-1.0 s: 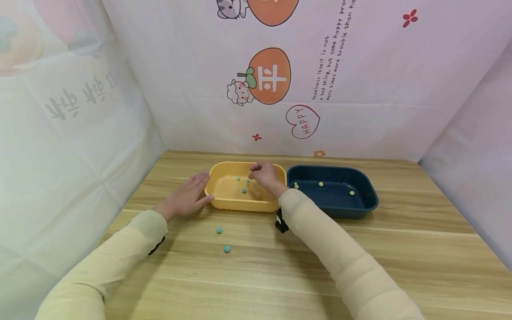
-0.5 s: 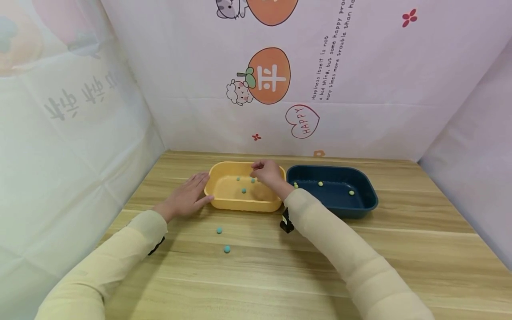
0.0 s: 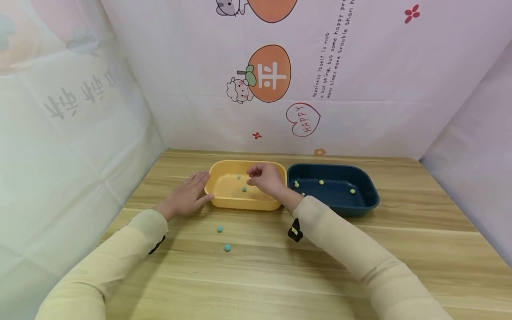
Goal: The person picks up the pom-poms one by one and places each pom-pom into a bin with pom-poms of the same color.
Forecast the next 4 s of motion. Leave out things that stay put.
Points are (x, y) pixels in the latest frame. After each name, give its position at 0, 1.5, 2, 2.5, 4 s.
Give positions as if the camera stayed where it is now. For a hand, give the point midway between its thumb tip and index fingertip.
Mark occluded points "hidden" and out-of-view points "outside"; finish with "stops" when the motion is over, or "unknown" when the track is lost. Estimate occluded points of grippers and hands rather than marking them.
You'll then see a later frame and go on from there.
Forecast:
right hand: (252, 178) (229, 237) (228, 246) (229, 250) (229, 242)

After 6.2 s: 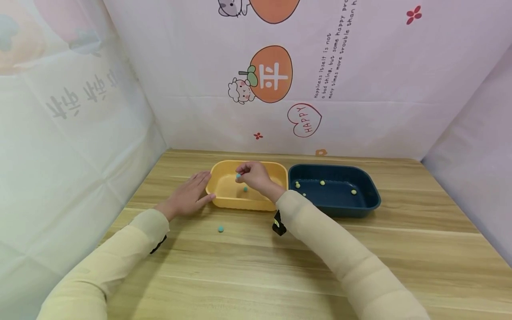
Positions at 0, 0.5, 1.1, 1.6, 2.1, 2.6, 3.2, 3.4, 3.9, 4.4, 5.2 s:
teal pom-pom: (238, 176) (237, 177) (229, 186) (222, 193) stops
right hand: (241, 176) (240, 177) (242, 178) (242, 178) (243, 175) (240, 182) (228, 207) (225, 215) (222, 226) (222, 231) (222, 232)

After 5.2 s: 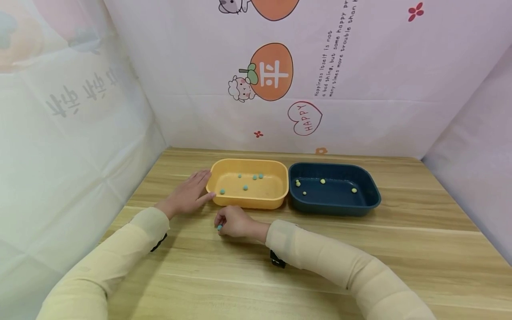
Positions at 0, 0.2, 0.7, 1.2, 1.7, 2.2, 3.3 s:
teal pom-pom: (219, 228) (219, 227) (219, 224) (223, 210) (238, 182) (249, 172) hidden
right hand: (223, 231) (223, 231) (223, 226) (228, 211) (241, 183) (252, 173) (257, 179)

